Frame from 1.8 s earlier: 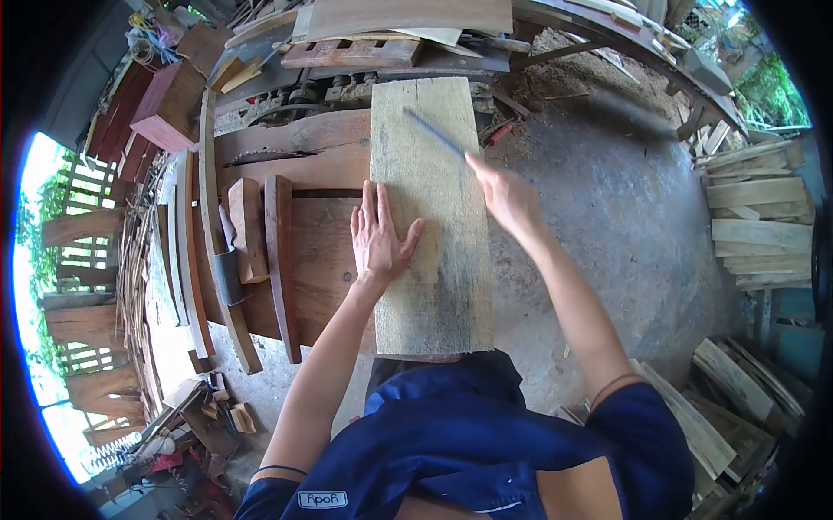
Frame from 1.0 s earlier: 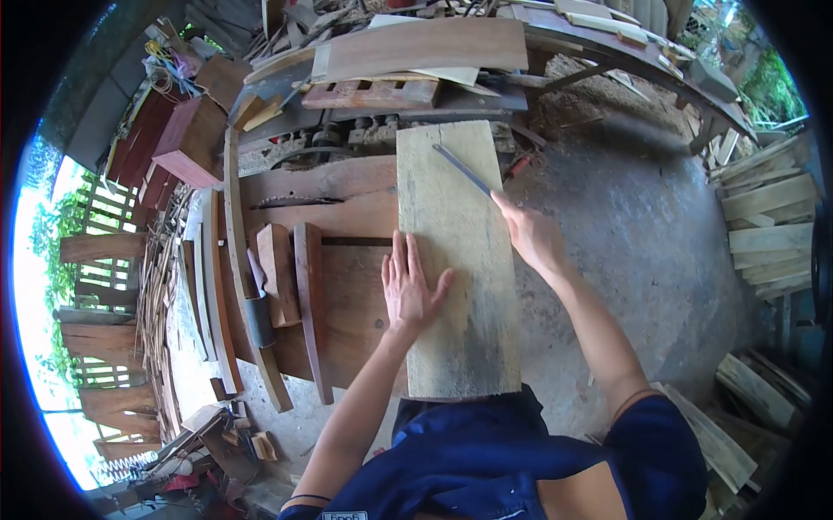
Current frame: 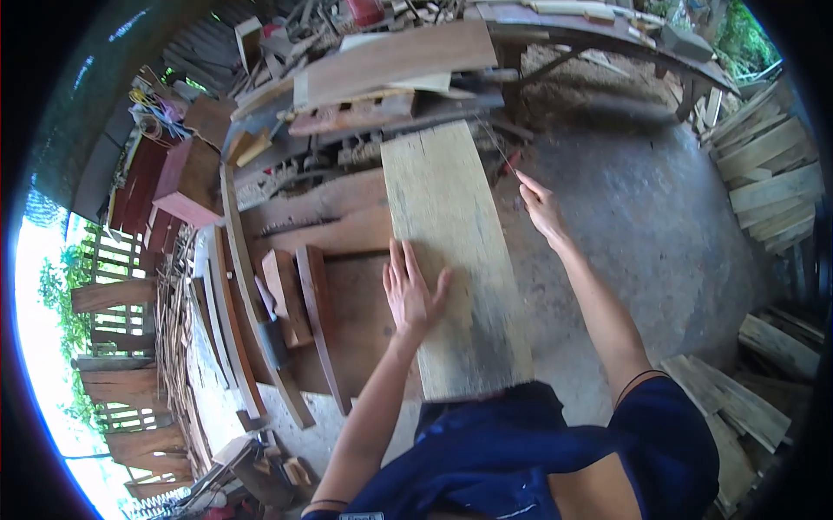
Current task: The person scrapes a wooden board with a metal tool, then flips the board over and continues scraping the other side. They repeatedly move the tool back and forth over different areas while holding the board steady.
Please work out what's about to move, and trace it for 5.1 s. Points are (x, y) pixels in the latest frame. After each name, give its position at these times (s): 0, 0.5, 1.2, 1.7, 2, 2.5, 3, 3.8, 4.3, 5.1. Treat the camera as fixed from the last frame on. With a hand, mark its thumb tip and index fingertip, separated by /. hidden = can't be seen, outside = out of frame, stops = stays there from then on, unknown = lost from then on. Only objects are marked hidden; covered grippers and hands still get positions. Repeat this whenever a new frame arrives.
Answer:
pale wooden board with dark stain: (453, 257) (455, 268) (455, 309) (451, 307) (449, 307) (447, 299) stops
long flat metal blade: (501, 151) (509, 258) (522, 344) (472, 342) (473, 370) (472, 341) (466, 303) (466, 312) (467, 280) (467, 298)
left hand: (449, 271)/(401, 242) (448, 270)/(400, 242) (455, 326)/(422, 290) (424, 330)/(417, 299) (417, 331)/(414, 300) (419, 325)/(413, 294) (424, 316)/(399, 294) stops
right hand: (523, 186)/(517, 174) (514, 317)/(526, 289) (523, 396)/(533, 378) (512, 385)/(505, 367) (514, 413)/(502, 399) (517, 387)/(503, 368) (510, 350)/(498, 330) (511, 358)/(499, 338) (514, 332)/(500, 310) (509, 344)/(499, 322)

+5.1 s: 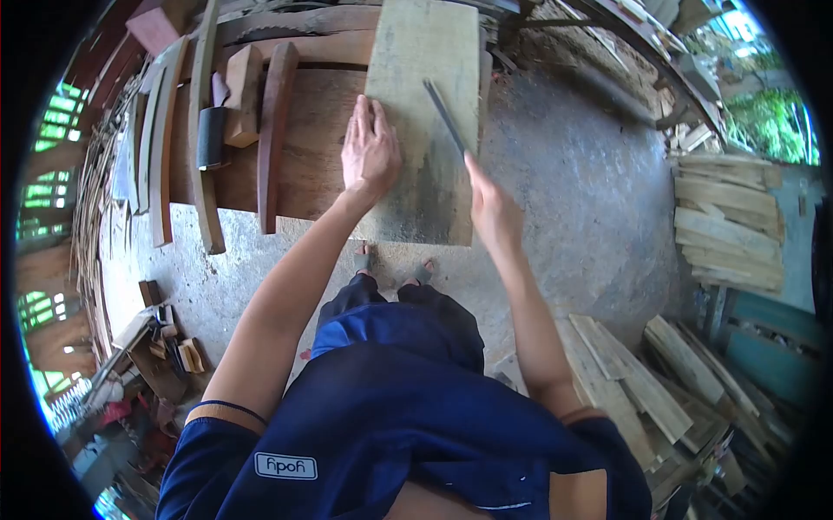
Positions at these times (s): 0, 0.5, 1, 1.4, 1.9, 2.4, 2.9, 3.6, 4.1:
pale wooden board with dark stain: (420, 117) (421, 115) (420, 117) (435, 140) (434, 144) (435, 140) stops
long flat metal blade: (446, 120) (454, 85) (455, 130) (465, 161) (458, 136) (455, 148) (444, 174) (454, 131) (462, 118)
left hand: (392, 128)/(371, 102) (392, 127)/(374, 102) (392, 127)/(372, 102) (405, 150)/(385, 119) (399, 157)/(383, 121) stops
right hand: (474, 181)/(471, 154) (478, 144)/(474, 120) (475, 186)/(479, 175) (478, 218)/(483, 203) (475, 202)/(477, 179) (477, 216)/(476, 191) (470, 243)/(467, 217) (476, 198)/(474, 173) (485, 183)/(482, 157)

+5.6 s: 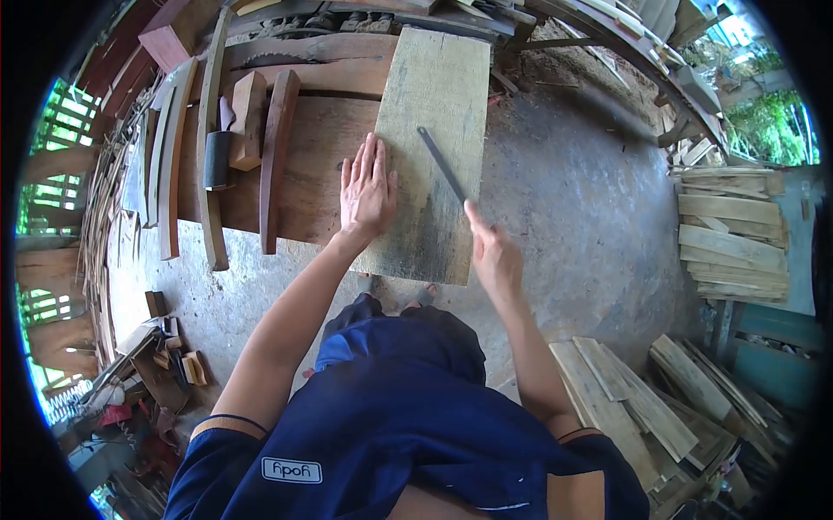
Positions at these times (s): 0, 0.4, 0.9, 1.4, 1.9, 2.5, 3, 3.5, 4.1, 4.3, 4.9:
long flat metal blade: (442, 166) (440, 152) (444, 151) (454, 128) (456, 113) (469, 52) (485, 37) (505, 185) (451, 209) (437, 223) (437, 205)
left hand: (391, 174)/(377, 141) (391, 173)/(376, 141) (388, 173)/(373, 141) (392, 175)/(376, 141) (391, 175)/(377, 141) (391, 176)/(377, 141) (392, 175)/(378, 140) (391, 175)/(378, 140) (409, 231)/(409, 200) (400, 221)/(392, 192) (395, 208)/(382, 178)
right hand: (477, 219)/(471, 195) (473, 213)/(467, 187) (475, 202)/(468, 175) (485, 180)/(480, 155) (488, 164)/(481, 142) (492, 88)/(488, 76) (502, 62)/(499, 53) (510, 213)/(501, 213) (484, 270)/(483, 246) (472, 280)/(468, 256) (468, 268)/(463, 242)

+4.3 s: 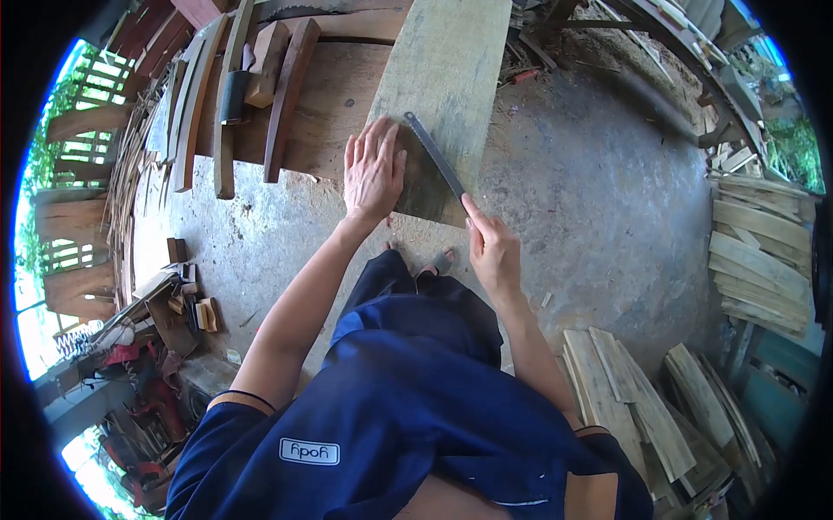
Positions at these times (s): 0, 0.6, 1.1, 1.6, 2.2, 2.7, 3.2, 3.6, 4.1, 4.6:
pale wooden board with dark stain: (437, 97) (426, 83) (423, 89) (429, 85) (423, 83) (433, 72) (437, 78) (444, 107) (435, 98) (419, 89)
long flat metal blade: (436, 156) (438, 139) (465, 84) (427, 62) (387, 77) (391, 142) (460, 34) outside outside (455, 53)
left hand: (399, 154)/(394, 124) (396, 140)/(385, 111) (395, 141)/(384, 112) (396, 154)/(372, 131) (398, 167)/(362, 149) (418, 176)/(382, 215) (446, 195)/(424, 224) (443, 243)/(445, 252) (444, 250)/(443, 242) (498, 173)/(515, 167)
right hand: (471, 222)/(467, 194) (468, 209)/(463, 178) (491, 139)/(491, 118) (486, 115)/(475, 91) (444, 97)/(424, 78) (456, 122)/(422, 110) (501, 44)/(477, 27) (476, 6)/outside outside (458, 62)/(438, 58)

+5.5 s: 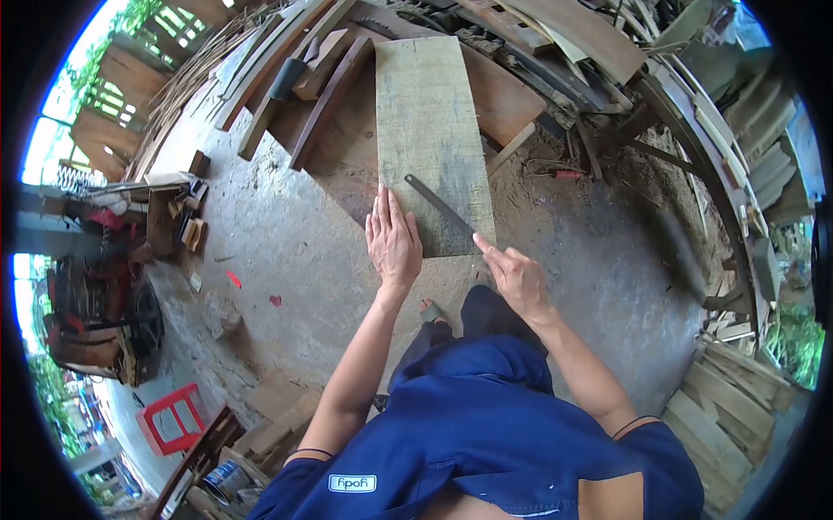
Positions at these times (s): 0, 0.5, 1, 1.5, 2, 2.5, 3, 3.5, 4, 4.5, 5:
long flat metal blade: (441, 205) (440, 198) (440, 184) (437, 152) (440, 132) (444, 143) (445, 151) (446, 183) (448, 194) (446, 179) (445, 148)
right hand: (489, 256)/(479, 234) (487, 240)/(477, 219) (487, 224)/(474, 207) (477, 194)/(468, 178) (477, 172)/(472, 155) (484, 191)/(476, 171) (485, 196)/(477, 178) (488, 222)/(479, 202) (491, 234)/(483, 212) (490, 225)/(480, 205) (481, 193)/(472, 179)

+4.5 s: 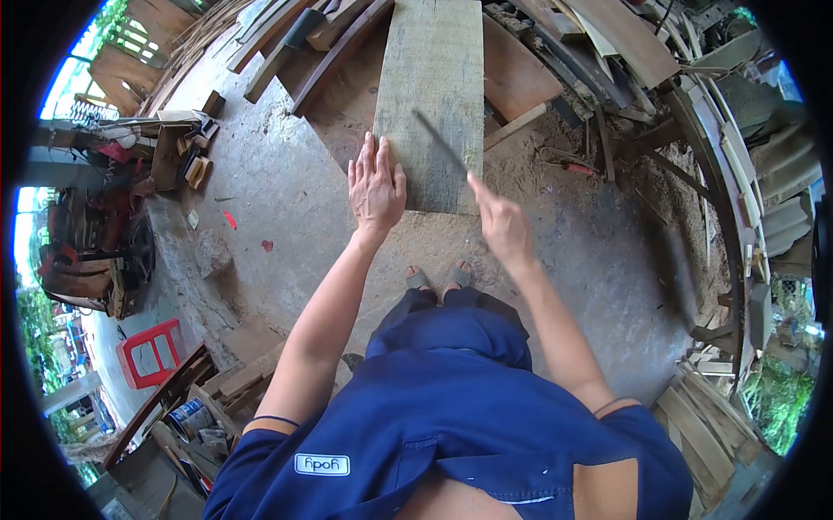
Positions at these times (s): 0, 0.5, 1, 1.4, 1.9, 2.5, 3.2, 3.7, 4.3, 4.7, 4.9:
long flat metal blade: (441, 143) (445, 111) (443, 114) (448, 106) (447, 121) (443, 142) (448, 130) (440, 153) (442, 133) (437, 160) (451, 90)
right hand: (478, 196)/(472, 175) (474, 163)/(468, 147) (480, 163)/(476, 142) (483, 154)/(478, 133) (485, 172)/(477, 151) (484, 192)/(477, 169) (485, 187)/(477, 162) (486, 204)/(475, 179) (483, 185)/(475, 165) (483, 198)/(475, 175) (482, 140)/(476, 121)

